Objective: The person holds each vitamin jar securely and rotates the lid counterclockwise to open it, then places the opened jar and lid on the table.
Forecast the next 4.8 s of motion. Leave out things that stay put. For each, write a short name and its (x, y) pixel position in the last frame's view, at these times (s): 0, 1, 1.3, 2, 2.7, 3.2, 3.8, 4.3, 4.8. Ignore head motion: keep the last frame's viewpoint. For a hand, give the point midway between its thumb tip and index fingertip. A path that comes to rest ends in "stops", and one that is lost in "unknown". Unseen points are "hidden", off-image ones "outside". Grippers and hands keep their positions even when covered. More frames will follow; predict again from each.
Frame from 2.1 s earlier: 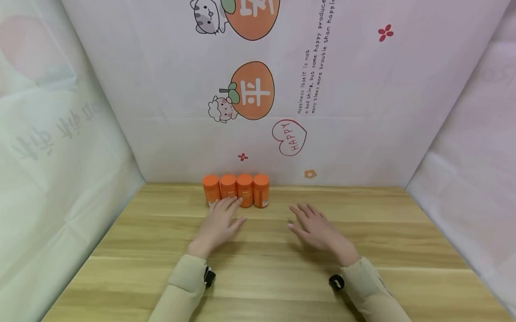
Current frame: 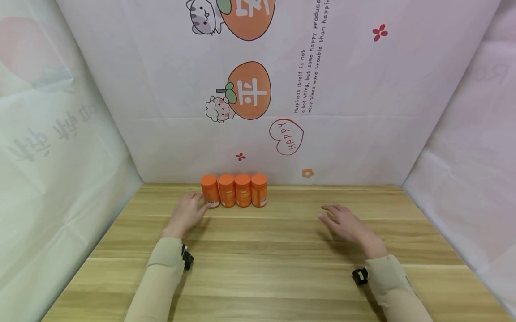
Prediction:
orange vitamin jar: (211, 193) (211, 193) (210, 194) (210, 194) (210, 196) (212, 197) (219, 201) (228, 205) (237, 205)
orange jar lid: (209, 180) (209, 180) (208, 181) (209, 182) (209, 182) (212, 183) (221, 187) (231, 190) (243, 191)
left hand: (212, 200) (214, 193) (216, 193) (216, 194) (215, 197) (218, 198) (225, 202) (233, 204) (243, 205)
right hand: (326, 210) (336, 211) stops

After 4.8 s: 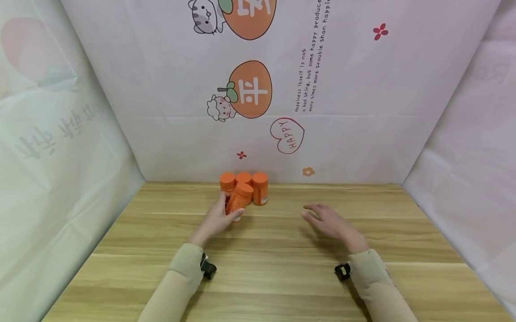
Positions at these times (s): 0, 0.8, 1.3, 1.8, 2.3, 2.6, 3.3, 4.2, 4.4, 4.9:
orange vitamin jar: (238, 203) (247, 204) (255, 205) (260, 207) (263, 209) (265, 212) (268, 217) (272, 219) stops
orange jar lid: (244, 190) (256, 193) (264, 195) (270, 199) (275, 202) (278, 206) (282, 212) stops
left hand: (243, 203) (253, 205) (260, 207) (266, 208) (269, 211) (271, 213) (276, 218) (279, 220) stops
right hand: (309, 210) (300, 210) (294, 209) (289, 207) (286, 203) (284, 203) (281, 206) (286, 208) stops

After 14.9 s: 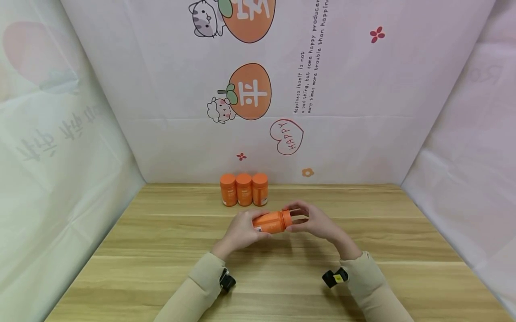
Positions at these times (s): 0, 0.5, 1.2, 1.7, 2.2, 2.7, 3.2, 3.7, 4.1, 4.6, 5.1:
orange vitamin jar: (268, 223) (269, 222) (269, 223) (269, 223) (268, 223) (268, 222) (268, 222) (267, 217) (262, 215) (253, 212) (244, 210)
orange jar lid: (287, 218) (288, 219) (289, 220) (289, 220) (288, 219) (287, 218) (289, 216) (290, 215) (291, 214) (299, 213) (303, 212)
left hand: (277, 224) (277, 223) (277, 224) (277, 224) (277, 224) (276, 224) (275, 223) (273, 221) (268, 220) (260, 216) (251, 212)
right hand: (290, 219) (291, 221) (289, 211) (289, 215) (288, 217) (289, 219) (290, 218) (292, 216) (293, 215) (301, 214) (307, 212)

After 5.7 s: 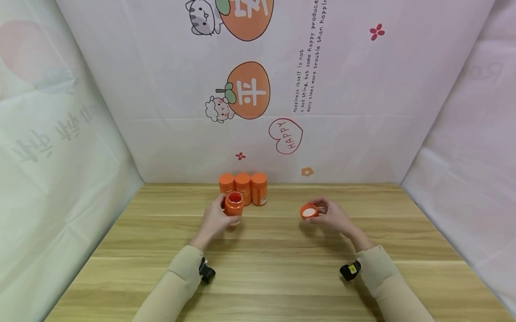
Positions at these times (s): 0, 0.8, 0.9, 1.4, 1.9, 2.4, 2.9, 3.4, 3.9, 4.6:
orange vitamin jar: (234, 207) (221, 205) (220, 205) (214, 202) (208, 199) (205, 197) (204, 196) (203, 194) stops
orange jar lid: (309, 211) (315, 211) (317, 211) (320, 211) (325, 209) (328, 206) (330, 203) (331, 201) stops
left hand: (242, 208) (229, 205) (227, 204) (221, 202) (214, 198) (211, 196) (209, 195) stops
right hand: (314, 212) (319, 211) (318, 211) (322, 210) (327, 208) (331, 205) (333, 202) (334, 200) stops

